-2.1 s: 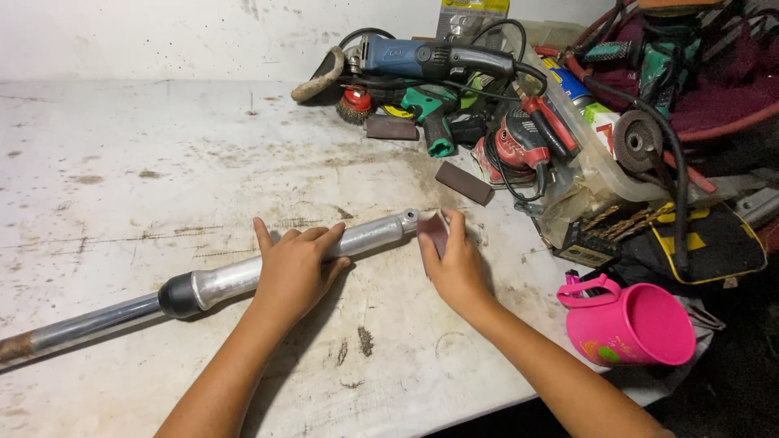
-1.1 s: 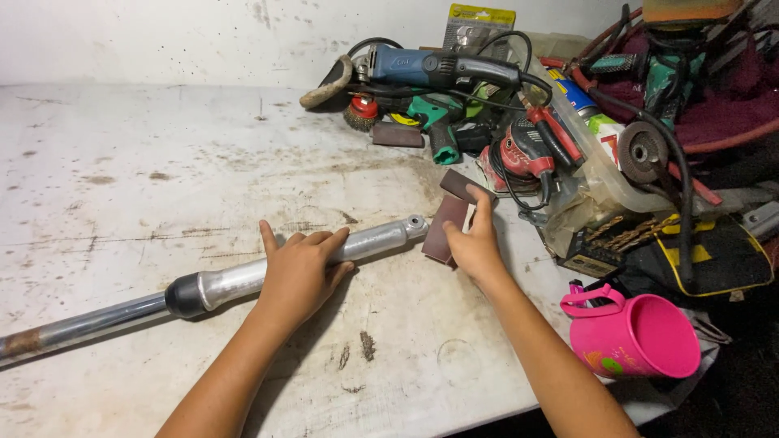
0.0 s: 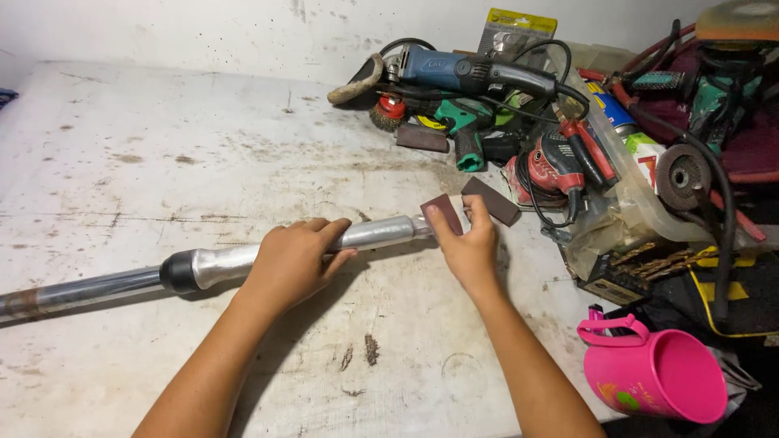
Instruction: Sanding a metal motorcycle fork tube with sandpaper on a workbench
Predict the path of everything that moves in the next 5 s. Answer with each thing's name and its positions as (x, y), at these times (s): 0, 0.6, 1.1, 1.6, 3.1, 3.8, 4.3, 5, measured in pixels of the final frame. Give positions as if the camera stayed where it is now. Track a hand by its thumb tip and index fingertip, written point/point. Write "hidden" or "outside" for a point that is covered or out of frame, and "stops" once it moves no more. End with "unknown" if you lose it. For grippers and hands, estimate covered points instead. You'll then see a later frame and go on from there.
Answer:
right hand: (432, 212)/(451, 212) (422, 217)/(449, 211) (436, 223)/(445, 202) (432, 226)/(432, 200) (420, 230)/(419, 203) (433, 224)/(439, 199) (432, 231)/(439, 204) (421, 231)/(430, 204)

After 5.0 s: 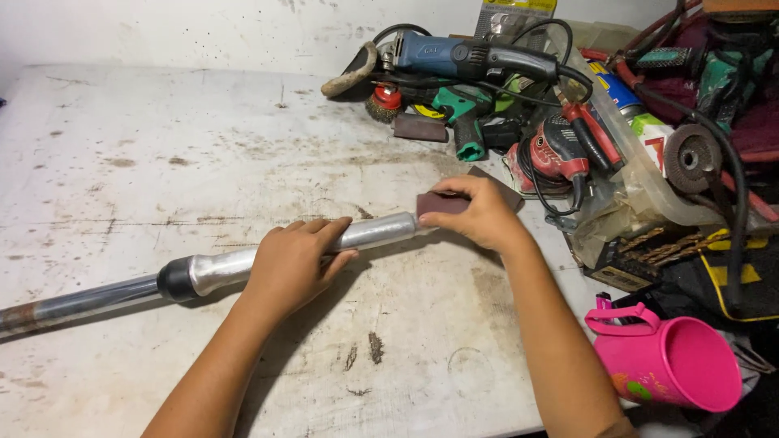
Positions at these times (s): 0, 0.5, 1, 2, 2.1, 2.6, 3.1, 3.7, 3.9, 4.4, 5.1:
folded maroon sandpaper: (441, 206) (448, 200) (453, 200) (439, 213) (450, 208) (445, 211) (455, 198) (440, 198) (427, 200) (445, 196) (420, 186)
left hand: (350, 254)/(348, 222) (350, 254)/(349, 221) (349, 257)/(348, 222) (349, 259)/(350, 224) (349, 259)/(348, 224) (349, 257)/(349, 222) (348, 255)/(348, 220) (341, 236)/(332, 212) (342, 235)/(330, 213) (343, 236)/(331, 213) (345, 247)/(333, 222)
right hand: (424, 224)/(432, 195) (431, 216)/(438, 190) (439, 214)/(446, 189) (422, 228)/(433, 207) (433, 223)/(444, 202) (429, 222)/(441, 208) (437, 212)/(451, 194) (426, 195)/(444, 194) (413, 194)/(438, 201) (434, 188)/(441, 194) (412, 177)/(429, 182)

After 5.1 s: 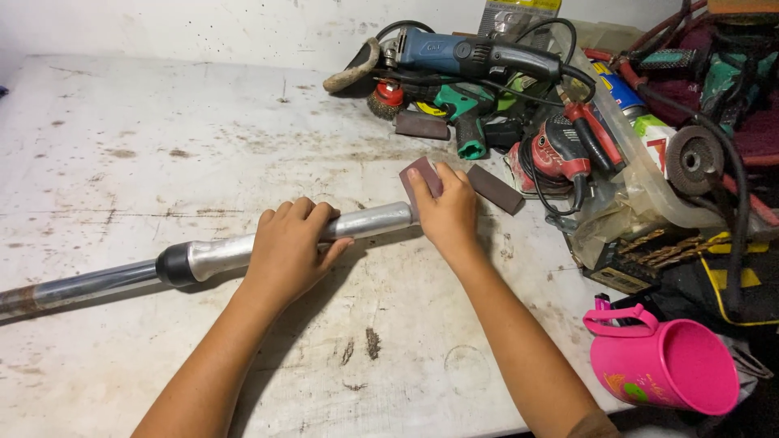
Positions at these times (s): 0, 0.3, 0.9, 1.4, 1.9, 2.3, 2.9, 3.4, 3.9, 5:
folded maroon sandpaper: (421, 184) (423, 193) (418, 205) (423, 188) (418, 188) (420, 200) (417, 190) (410, 187) (417, 181) (418, 187)
left hand: (345, 243)/(334, 218) (347, 244)/(336, 219) (348, 246)/(337, 221) (349, 242)/(339, 216) (347, 239)/(337, 216) (348, 239)/(338, 215) (350, 243)/(340, 218) (351, 256)/(342, 228) (350, 247)/(341, 223) (344, 226)/(335, 205)
right hand: (413, 174)/(430, 181) (416, 184)/(435, 197) (408, 195)/(427, 204) (413, 180)/(433, 187) (404, 183)/(427, 188) (407, 192)/(431, 195) (404, 186)/(428, 191) (403, 186)/(421, 193) (409, 178)/(431, 172) (409, 174)/(428, 183)

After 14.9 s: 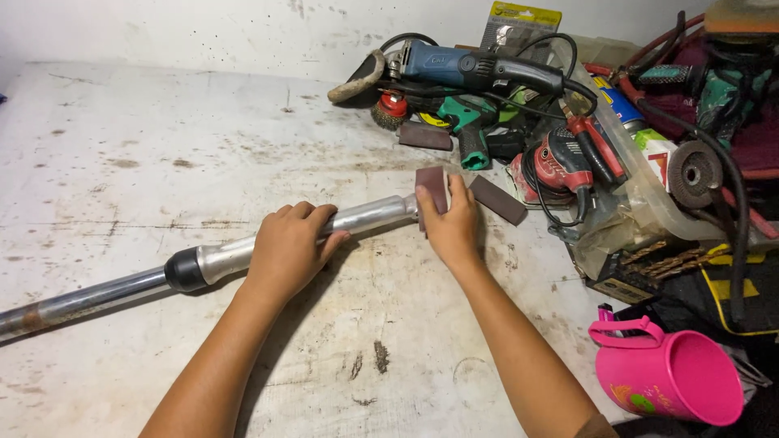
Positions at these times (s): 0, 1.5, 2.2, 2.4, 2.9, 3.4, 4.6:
folded maroon sandpaper: (431, 193) (437, 200) (446, 201) (447, 198) (447, 197) (442, 195) (436, 196)
right hand: (418, 194)/(440, 186) (424, 203)/(431, 184) (425, 210)/(431, 184) (427, 205)/(434, 180) (425, 205)/(433, 179) (424, 205)/(432, 177) (419, 202)/(439, 181)

